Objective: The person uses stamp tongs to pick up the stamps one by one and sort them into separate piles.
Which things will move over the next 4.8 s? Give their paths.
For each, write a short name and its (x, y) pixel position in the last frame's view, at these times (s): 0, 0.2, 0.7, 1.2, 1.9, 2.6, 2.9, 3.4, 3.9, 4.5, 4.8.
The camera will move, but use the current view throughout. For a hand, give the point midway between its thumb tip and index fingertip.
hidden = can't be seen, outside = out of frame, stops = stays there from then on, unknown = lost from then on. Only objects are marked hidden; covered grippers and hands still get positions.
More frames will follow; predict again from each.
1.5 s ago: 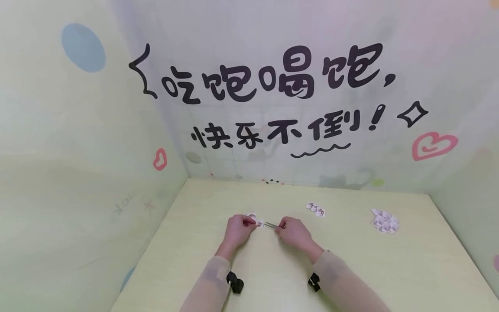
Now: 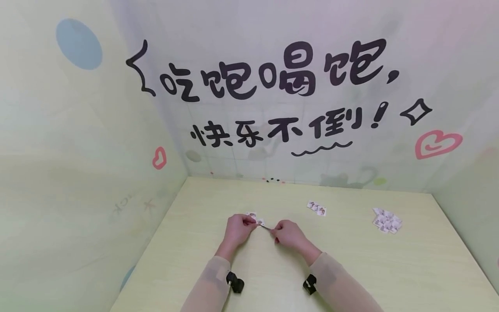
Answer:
metal stamp tongs: (269, 229) (269, 228) (267, 226) (278, 230) (305, 245) (304, 246) (305, 248) (303, 248) (305, 246) stops
white stamp with reddish print: (259, 223) (259, 222) (258, 221) (266, 226) (292, 247) (292, 245) stops
left hand: (248, 223) (248, 223) (248, 223) (249, 223) (280, 241) (282, 246) (282, 245) (283, 244) (274, 235) (240, 217) (239, 215)
right hand: (264, 232) (264, 232) (263, 230) (275, 234) (304, 246) (302, 248) (301, 251) (300, 251) (301, 249) stops

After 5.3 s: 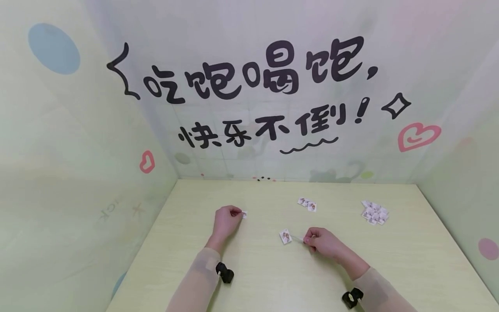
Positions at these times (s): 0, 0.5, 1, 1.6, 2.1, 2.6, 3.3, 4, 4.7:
metal stamp tongs: (299, 240) (305, 232) (317, 221) (325, 216) (327, 216) (328, 214) (329, 215) (333, 208) (271, 211)
white stamp with reddish print: (285, 237) (292, 228) (305, 217) (313, 212) stops
right hand: (296, 241) (301, 234) (314, 226) (321, 222) (323, 219) (324, 218) (325, 219) (326, 214) (268, 213)

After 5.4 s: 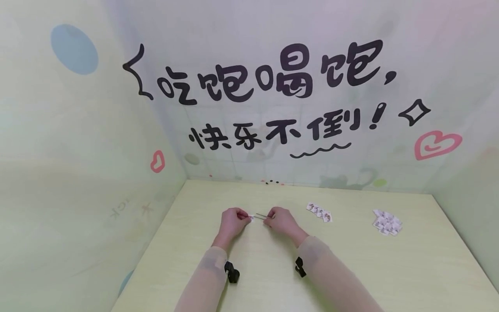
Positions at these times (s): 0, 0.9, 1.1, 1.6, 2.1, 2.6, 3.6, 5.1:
metal stamp tongs: (262, 217) (258, 220) (257, 221) (265, 224) (282, 233) (290, 239) (289, 240) (291, 244)
white stamp with reddish print: (250, 218) (250, 219) (249, 219) (255, 222) (269, 231) (279, 236) stops
left hand: (241, 217) (240, 218) (240, 218) (238, 220) (255, 230) (268, 234) stops
right hand: (258, 220) (253, 224) (253, 225) (262, 229) (280, 236) (286, 244) stops

